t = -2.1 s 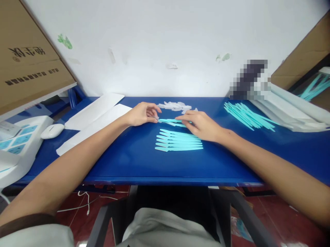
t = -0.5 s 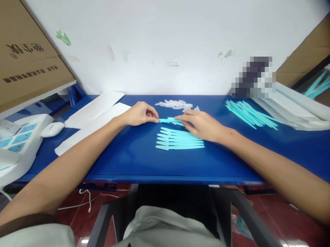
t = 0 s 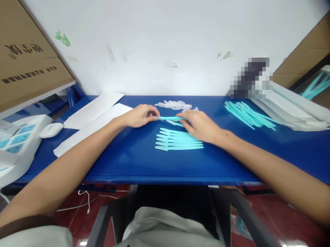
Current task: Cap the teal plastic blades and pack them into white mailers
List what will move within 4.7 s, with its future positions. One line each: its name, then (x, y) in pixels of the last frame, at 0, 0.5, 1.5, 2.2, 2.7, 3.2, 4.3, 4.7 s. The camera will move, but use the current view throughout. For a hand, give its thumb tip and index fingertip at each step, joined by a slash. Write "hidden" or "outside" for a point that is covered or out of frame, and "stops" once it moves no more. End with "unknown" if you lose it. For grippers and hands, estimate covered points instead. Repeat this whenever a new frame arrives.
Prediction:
pair of teal plastic blades: (174, 119) (179, 113) (181, 110) (182, 120) hidden hidden hidden hidden
pair of teal plastic blades: (178, 133) (178, 133) (178, 133) (178, 133) (178, 133) (178, 132) (197, 96) (191, 99)
translucent blade cap: (159, 118) (166, 109) (170, 108) (172, 114) hidden hidden hidden hidden
left hand: (159, 119)/(159, 119) (168, 109)/(167, 108) (168, 106)/(170, 108) (155, 108)/(147, 118) (155, 112)/(154, 114) (155, 114)/(156, 114) (158, 113)/(160, 107) (159, 114)/(162, 106)
right hand: (181, 120)/(175, 117) (185, 118)/(176, 113) (187, 116)/(182, 116) (188, 123)/(188, 121) (184, 125)/(184, 124) (182, 135)/(181, 135) (194, 101)/(198, 102) (191, 103)/(195, 105)

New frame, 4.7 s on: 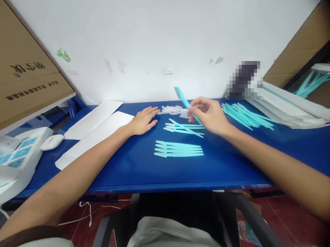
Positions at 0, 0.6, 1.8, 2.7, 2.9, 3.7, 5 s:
pair of teal plastic blades: (187, 105) (185, 105) (184, 108) (184, 115) (185, 120) (179, 125) (179, 122)
translucent blade cap: (159, 113) (156, 116) (153, 123) (155, 128) (155, 128) (158, 132) (166, 120)
left hand: (157, 120)/(160, 111) (154, 119)/(158, 117) (147, 131)/(150, 130) (154, 130)/(154, 129) (154, 130)/(153, 129) (156, 135)/(158, 132) (164, 119)/(164, 121)
right hand: (187, 109)/(191, 110) (187, 110)/(190, 111) (188, 113)/(190, 113) (187, 119)/(185, 120) (183, 128)/(184, 125) (182, 126)/(180, 125) (178, 125)/(172, 123)

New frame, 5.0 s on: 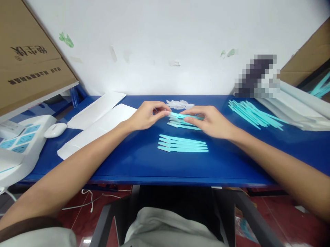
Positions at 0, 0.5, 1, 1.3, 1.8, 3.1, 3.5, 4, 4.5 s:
pair of teal plastic blades: (183, 140) (183, 140) (183, 140) (183, 140) (183, 140) (191, 107) (191, 105) (189, 109) (186, 113)
translucent blade cap: hidden hidden (166, 107) (163, 111) (164, 115) (157, 118) (155, 120) (154, 121) hidden
left hand: (170, 113)/(169, 115) (167, 109)/(165, 111) (164, 116)/(167, 112) (161, 116)/(164, 117) (159, 115)/(166, 114) (156, 120)/(157, 124) (156, 122)/(159, 122) stops
right hand: (184, 119)/(177, 117) (190, 116)/(187, 113) (188, 124)/(187, 122) (186, 127)/(188, 126) (186, 142)/(188, 146) (193, 110)/(192, 111) (195, 112)/(194, 111) (192, 115)/(191, 113) (190, 117)/(188, 116)

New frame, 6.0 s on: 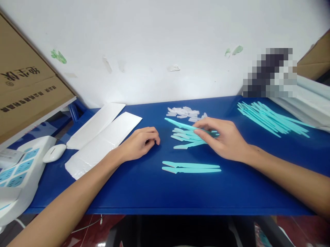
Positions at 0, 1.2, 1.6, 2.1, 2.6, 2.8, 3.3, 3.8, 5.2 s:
pair of teal plastic blades: (190, 128) (189, 142) (187, 143) (186, 140) (185, 140) (186, 138) (192, 140) hidden hidden
pair of teal plastic blades: (191, 168) (191, 168) (191, 168) (191, 168) (191, 168) (191, 168) (191, 168) (192, 167) (191, 129)
translucent blade cap: hidden (165, 146) (164, 146) (166, 138) (166, 136) (170, 136) (174, 143) hidden hidden
left hand: (153, 139)/(158, 147) (163, 147)/(162, 146) (162, 147)/(164, 145) (164, 138)/(166, 137) (165, 135)/(166, 133) (168, 135)/(169, 133) (155, 128)/(147, 145) (161, 124)/(161, 120) (157, 129)/(160, 128)
right hand: (197, 131)/(195, 133) (195, 144)/(188, 143) (193, 144)/(185, 142) (187, 145)/(180, 140) (187, 144)/(174, 140) (187, 143)/(175, 140) (196, 140)/(194, 133) (196, 175)/(198, 168) (194, 129)/(192, 130)

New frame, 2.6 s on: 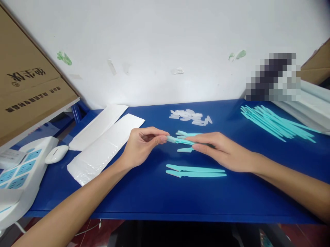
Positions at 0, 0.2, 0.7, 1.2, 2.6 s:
pair of teal plastic blades: (196, 172) (196, 172) (196, 172) (196, 171) (197, 132)
translucent blade cap: (171, 139) (175, 139) (178, 145) hidden hidden
left hand: (169, 138)/(170, 136) (174, 138)/(174, 135) (159, 130)/(150, 147) (164, 126)/(165, 122) (161, 131)/(163, 130)
right hand: (192, 147)/(178, 142) (192, 146)/(179, 143) (200, 142)/(198, 135) (201, 179)/(202, 172) (200, 132)/(197, 133)

